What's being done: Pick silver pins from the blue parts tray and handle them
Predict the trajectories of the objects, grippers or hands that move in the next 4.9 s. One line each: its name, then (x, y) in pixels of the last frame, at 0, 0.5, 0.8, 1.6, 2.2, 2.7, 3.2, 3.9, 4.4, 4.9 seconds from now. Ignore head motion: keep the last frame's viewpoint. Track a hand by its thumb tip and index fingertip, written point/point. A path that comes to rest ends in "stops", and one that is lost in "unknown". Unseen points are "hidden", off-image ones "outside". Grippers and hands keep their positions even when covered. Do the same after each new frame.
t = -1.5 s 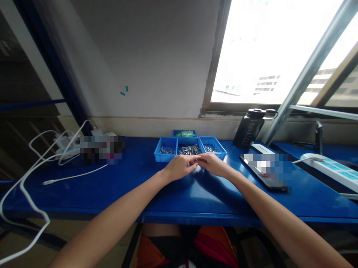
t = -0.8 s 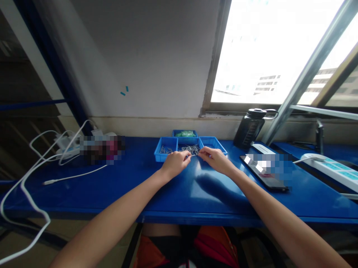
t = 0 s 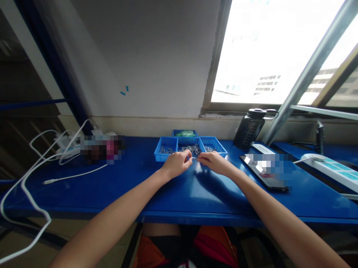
silver pin: (195, 158) (195, 161) (195, 157) (194, 159) (194, 162) (195, 158) (212, 149) hidden hidden hidden
left hand: (192, 159)/(191, 159) (194, 162)/(194, 160) (192, 159)/(191, 159) (191, 165)/(191, 165) (191, 163)/(190, 162) (191, 158)/(188, 162) (190, 165)/(187, 165) stops
right hand: (198, 160)/(198, 163) (197, 162)/(197, 167) (198, 159)/(198, 162) (197, 159)/(197, 162) (199, 163)/(198, 166) (200, 159)/(198, 163) (215, 147)/(215, 147) (192, 163)/(192, 159) (194, 163)/(195, 161) (197, 163)/(196, 162)

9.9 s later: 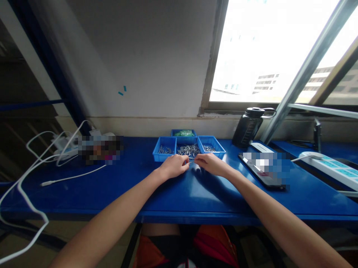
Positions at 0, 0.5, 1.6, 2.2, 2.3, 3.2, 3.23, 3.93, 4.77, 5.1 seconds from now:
left hand: (190, 165)/(188, 166) (188, 164)/(187, 165) (192, 160)/(193, 160) (191, 166)/(190, 167) (191, 166)/(191, 166) (191, 162)/(187, 167) stops

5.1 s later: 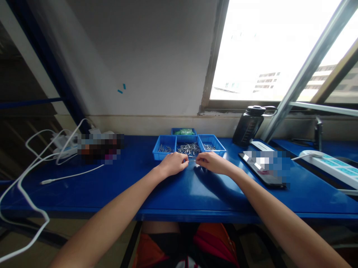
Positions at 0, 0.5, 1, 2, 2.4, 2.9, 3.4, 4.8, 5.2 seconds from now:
right hand: (197, 162)/(196, 165) (197, 161)/(197, 164) (196, 160)/(197, 163) (197, 160)/(197, 162) (198, 158)/(199, 164) (198, 163)/(197, 162) (198, 158)/(200, 165) (198, 156)/(201, 165) (200, 153)/(202, 160)

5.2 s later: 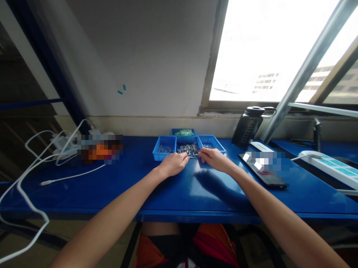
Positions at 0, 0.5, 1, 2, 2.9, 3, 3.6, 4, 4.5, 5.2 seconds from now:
right hand: (199, 153)/(202, 160) (202, 152)/(199, 152) (198, 158)/(199, 159) (195, 160)/(195, 164) (194, 162)/(194, 163) (194, 161)/(195, 165) (196, 162)/(196, 164) (196, 157)/(198, 165) (197, 156)/(193, 157) (198, 158)/(193, 148)

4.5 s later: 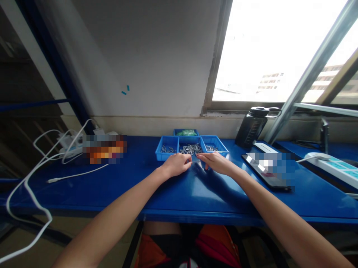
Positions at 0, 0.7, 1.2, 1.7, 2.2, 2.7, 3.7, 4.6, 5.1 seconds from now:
right hand: (200, 156)/(195, 157) (200, 159)/(195, 149) (209, 158)/(195, 147) (204, 160)/(197, 163) (200, 164)/(198, 166) (197, 162)/(197, 167) (200, 160)/(200, 164) (199, 159)/(199, 165) (198, 163)/(196, 164)

